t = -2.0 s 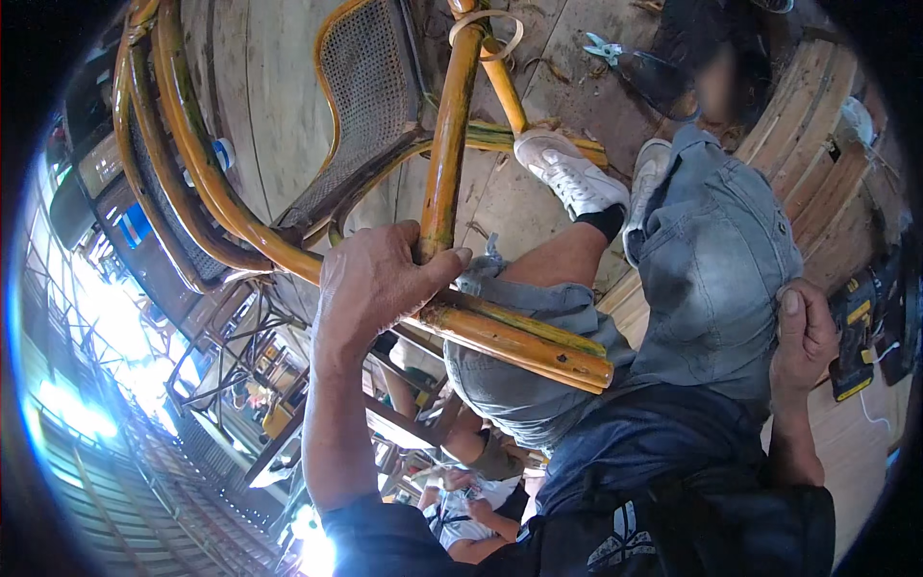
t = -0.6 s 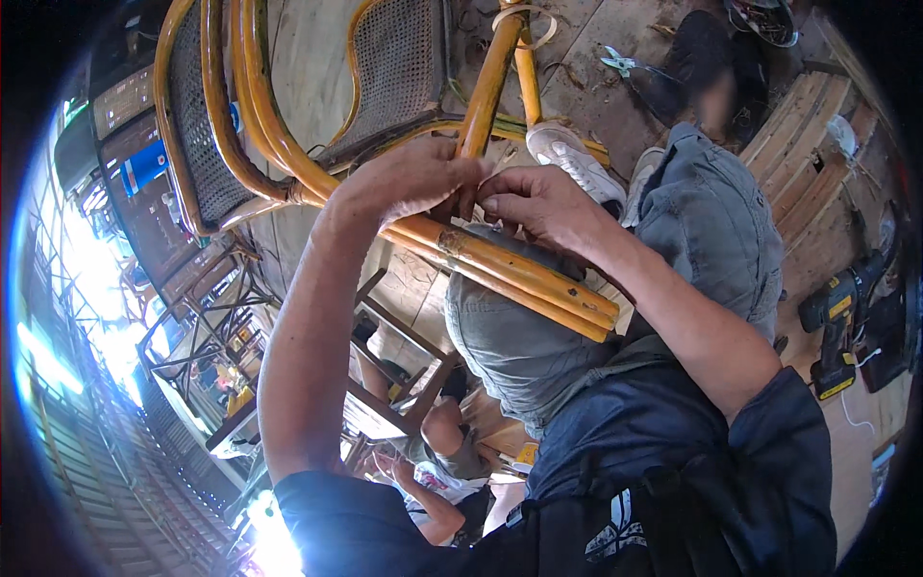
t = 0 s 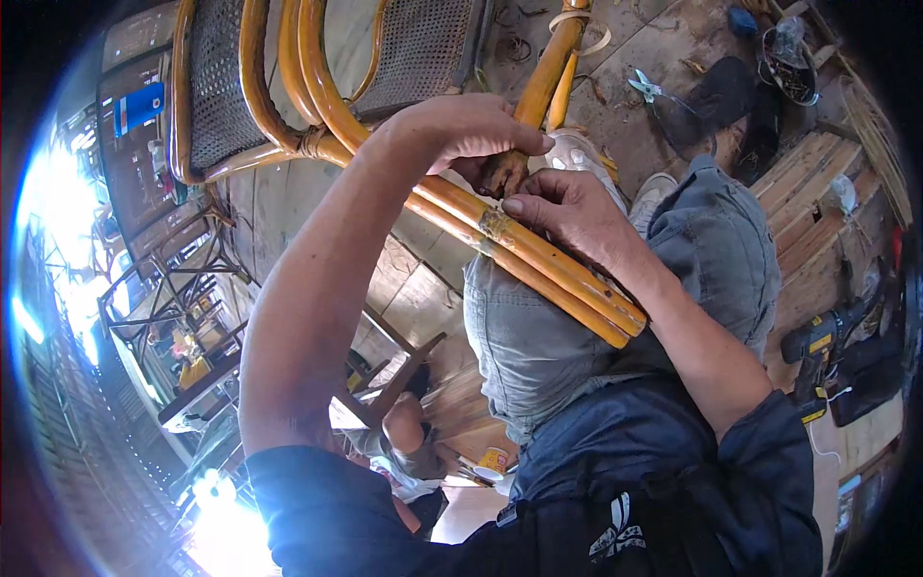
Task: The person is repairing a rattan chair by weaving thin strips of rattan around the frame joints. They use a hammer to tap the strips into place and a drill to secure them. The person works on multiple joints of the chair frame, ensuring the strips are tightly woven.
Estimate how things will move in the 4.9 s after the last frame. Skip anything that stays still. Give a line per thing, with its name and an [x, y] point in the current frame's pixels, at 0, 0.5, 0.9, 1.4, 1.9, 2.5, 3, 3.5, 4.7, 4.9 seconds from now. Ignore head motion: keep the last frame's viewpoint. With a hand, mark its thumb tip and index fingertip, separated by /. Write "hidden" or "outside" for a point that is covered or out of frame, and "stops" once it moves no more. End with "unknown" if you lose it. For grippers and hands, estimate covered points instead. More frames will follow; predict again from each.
rattan chair with cane mesh: [397, 94] [402, 94] [418, 86] outside [399, 74] [448, 28] [455, 29] [460, 33] [406, 134] [409, 133]
thin wooden glue stick: hidden hidden hidden [864, 233] [865, 237] [866, 242] [855, 213] [854, 218] [580, 108] [558, 112]
left hand: [552, 150]/[529, 160] [556, 154]/[529, 154] [543, 145]/[525, 155] [421, 110]/[410, 88] [455, 278]/[470, 250] [502, 211]/[533, 215] [494, 217]/[507, 217] [502, 217]/[512, 215] [526, 211]/[544, 190] [532, 211]/[550, 194]
right hand: [509, 205]/[514, 214] [518, 205]/[523, 216] [549, 213]/[555, 190] [861, 261]/[860, 254] [868, 248]/[871, 233] [888, 254]/[891, 241] [861, 221]/[864, 208] [869, 224]/[861, 221] [599, 50]/[589, 73] [554, 54]/[557, 80]

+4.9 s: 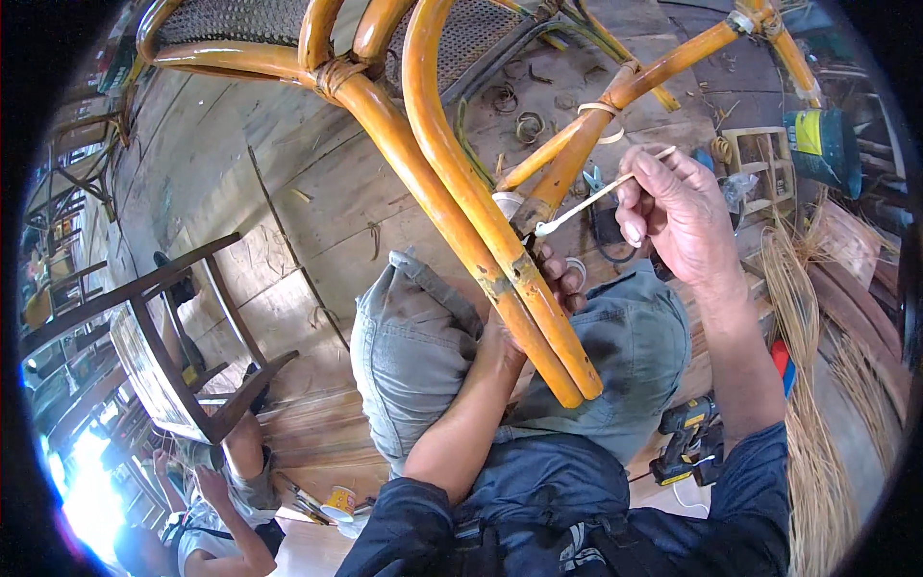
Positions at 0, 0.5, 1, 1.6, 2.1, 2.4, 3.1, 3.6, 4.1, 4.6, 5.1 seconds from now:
rattan chair with cane mesh: [433, 127] [433, 126] [436, 130] [440, 136] [436, 135] [453, 59] [554, 57] [554, 59] [421, 113] stops
thin wooden glue stick: [606, 190] [580, 191] [612, 193] [608, 193] [601, 193] [764, 221] [742, 325] [744, 332] [717, 229] [579, 188] [575, 194]
left hand: [511, 261]/[539, 252] [515, 257]/[541, 254] [516, 261]/[542, 254] [514, 262]/[543, 256] [510, 264]/[540, 257] [499, 251]/[518, 246] [491, 238]/[503, 247] [497, 243]/[510, 250] [502, 259]/[535, 251] [514, 261]/[545, 255] [511, 263]/[541, 264]
right hand: [652, 154]/[630, 169] [584, 181]/[578, 184] [641, 185]/[617, 179] [643, 177]/[627, 179] [635, 175]/[618, 175] [799, 243]/[787, 224] [745, 330]/[749, 325] [758, 349]/[750, 343] [763, 223]/[746, 226] [580, 174]/[572, 190] [597, 180]/[583, 181]

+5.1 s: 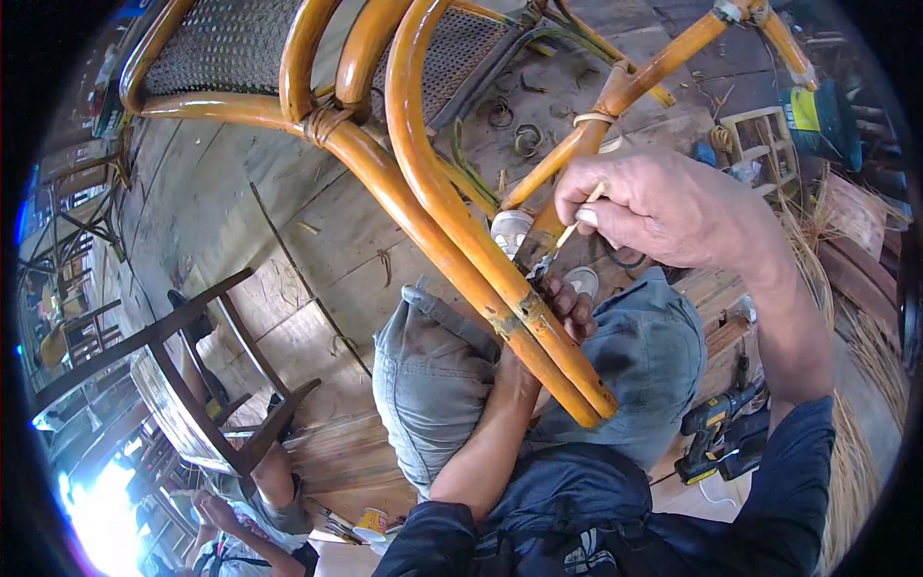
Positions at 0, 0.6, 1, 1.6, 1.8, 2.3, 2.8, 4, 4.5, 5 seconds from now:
rattan chair with cane mesh: [415, 151] [419, 156] [425, 159] [451, 164] [451, 165] [414, 137] [549, 84] [494, 99] [499, 109] [465, 105]
thin wooden glue stick: [574, 225] [587, 218] [620, 200] [619, 218] [620, 210] [747, 212] [766, 328] [760, 344] stops
left hand: [519, 291]/[549, 290] [519, 291]/[550, 291] [525, 289]/[551, 290] [535, 289]/[559, 286] [535, 289]/[559, 288] [517, 283]/[545, 281] [441, 403]/[447, 361] [547, 229]/[499, 194] [505, 226]/[461, 212] [462, 250]/[465, 216]
right hand: [595, 211]/[581, 211] [606, 205]/[590, 206] [635, 180]/[623, 186] [646, 201]/[632, 202] [646, 194]/[634, 193] [790, 216]/[774, 209] [783, 343]/[776, 342] [521, 248]/[506, 254] [515, 248]/[499, 256] [536, 257]/[522, 264]

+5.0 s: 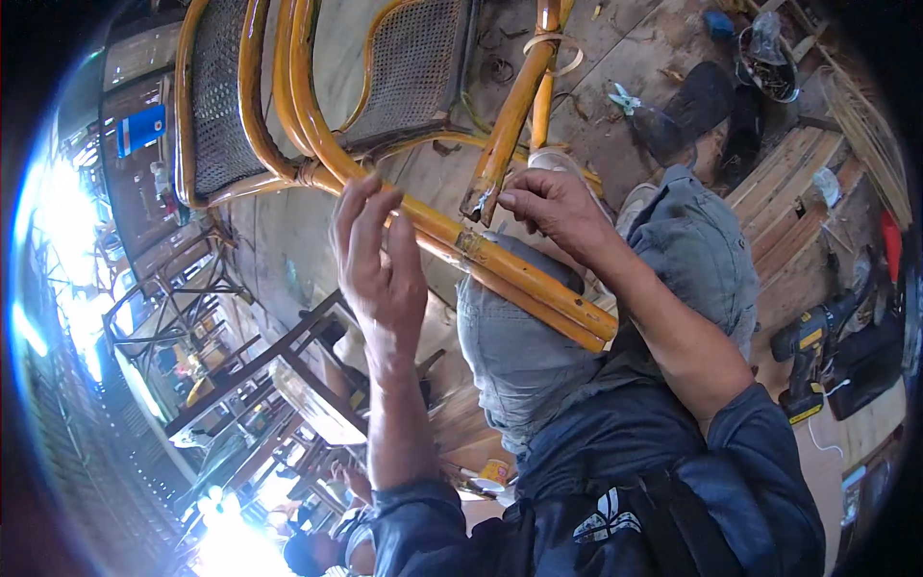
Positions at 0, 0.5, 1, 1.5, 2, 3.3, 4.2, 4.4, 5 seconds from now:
rattan chair with cane mesh: [382, 115] [440, 60] [442, 61] [445, 57] [369, 143] [422, 62] [373, 128] [379, 182] [398, 164]
thin wooden glue stick: [841, 235] [841, 235] [841, 235] [841, 235] [841, 235] [846, 201] [842, 210] [848, 211] [465, 165]
left hand: [402, 224]/[396, 200] [481, 292]/[502, 269] [492, 235]/[504, 238] [501, 226]/[510, 229] [502, 232]/[511, 221] [498, 229]/[500, 228] [505, 235]/[507, 230] [515, 232]/[518, 229] [518, 236]/[542, 223]
right hand: [508, 198]/[507, 207] [852, 262]/[845, 263] [846, 240]/[846, 250] [856, 250]/[853, 256] [886, 216]/[880, 193] [853, 213]/[855, 206] [869, 232]/[868, 222] [880, 229]/[874, 225] [580, 84]/[574, 101]

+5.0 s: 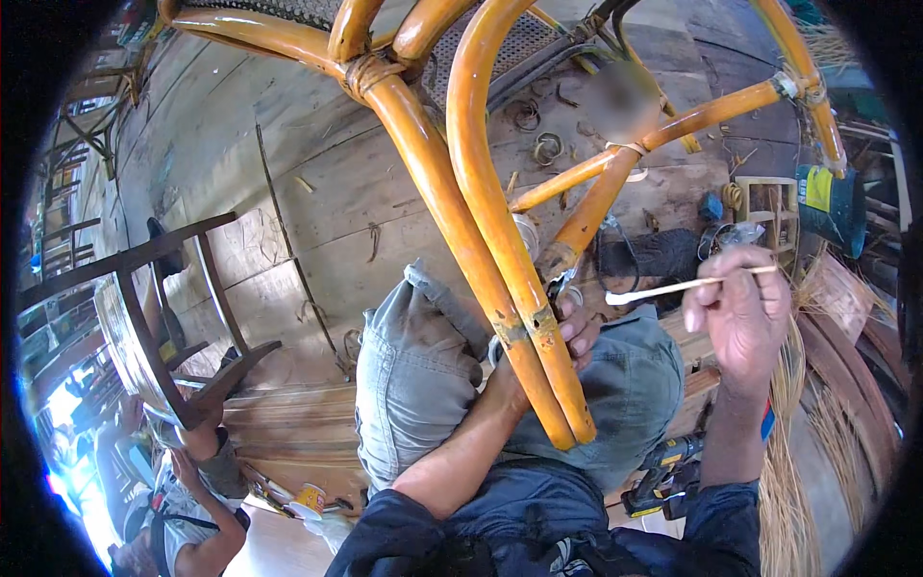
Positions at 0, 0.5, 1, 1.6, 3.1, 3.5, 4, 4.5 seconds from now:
rattan chair with cane mesh: [470, 151] [471, 161] [497, 173] [486, 169] [480, 164] [434, 144] [525, 70] [504, 88]
thin wooden glue stick: [689, 284] [582, 281] [587, 293] [609, 267] [628, 265] [751, 286] [742, 398] [755, 410]
left hand: [530, 308]/[564, 310] [527, 305]/[562, 315] [533, 306]/[568, 311] [533, 304]/[564, 312] [529, 303]/[564, 312] [515, 300]/[554, 303] [437, 328]/[498, 316] [558, 354]/[509, 258]
right hand: [739, 271]/[718, 270] [603, 306]/[601, 282] [588, 310]/[588, 288] [609, 279]/[608, 263] [641, 259]/[631, 255] [789, 288]/[772, 278] [755, 410]/[746, 407] [674, 335]/[653, 324]

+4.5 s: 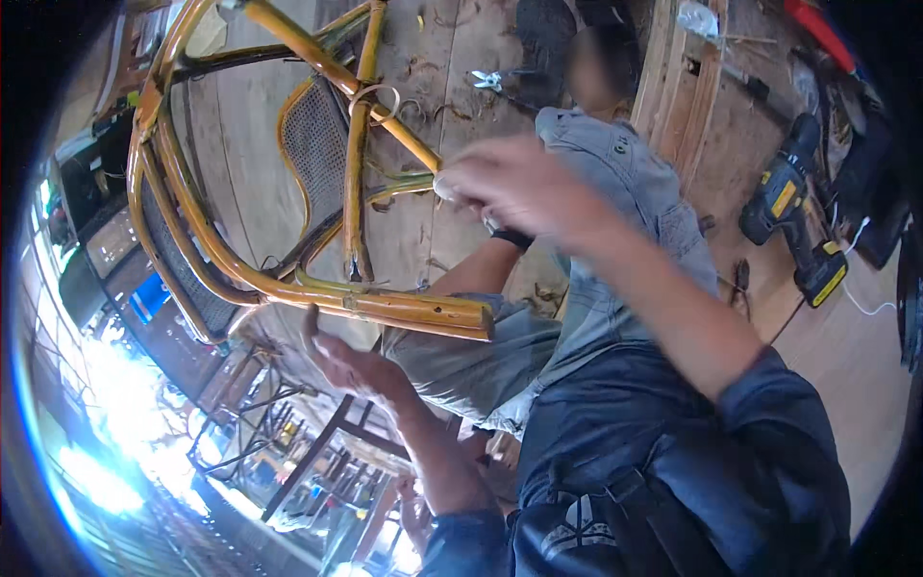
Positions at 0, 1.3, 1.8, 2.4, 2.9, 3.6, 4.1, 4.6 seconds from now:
left hand: [323, 341]/[315, 312] [344, 322]/[362, 297] [377, 332]/[407, 294] [373, 377]/[394, 338] [384, 389]/[402, 357] [411, 453]/[414, 422] [493, 434]/[498, 412] [442, 450]/[428, 443]
right hand: [457, 174]/[455, 181] [466, 187]/[471, 192] [490, 373]/[470, 351] [363, 429]/[353, 386] [377, 453]/[357, 446] [444, 431]/[432, 427] [540, 402]/[534, 395] [626, 86]/[622, 72]

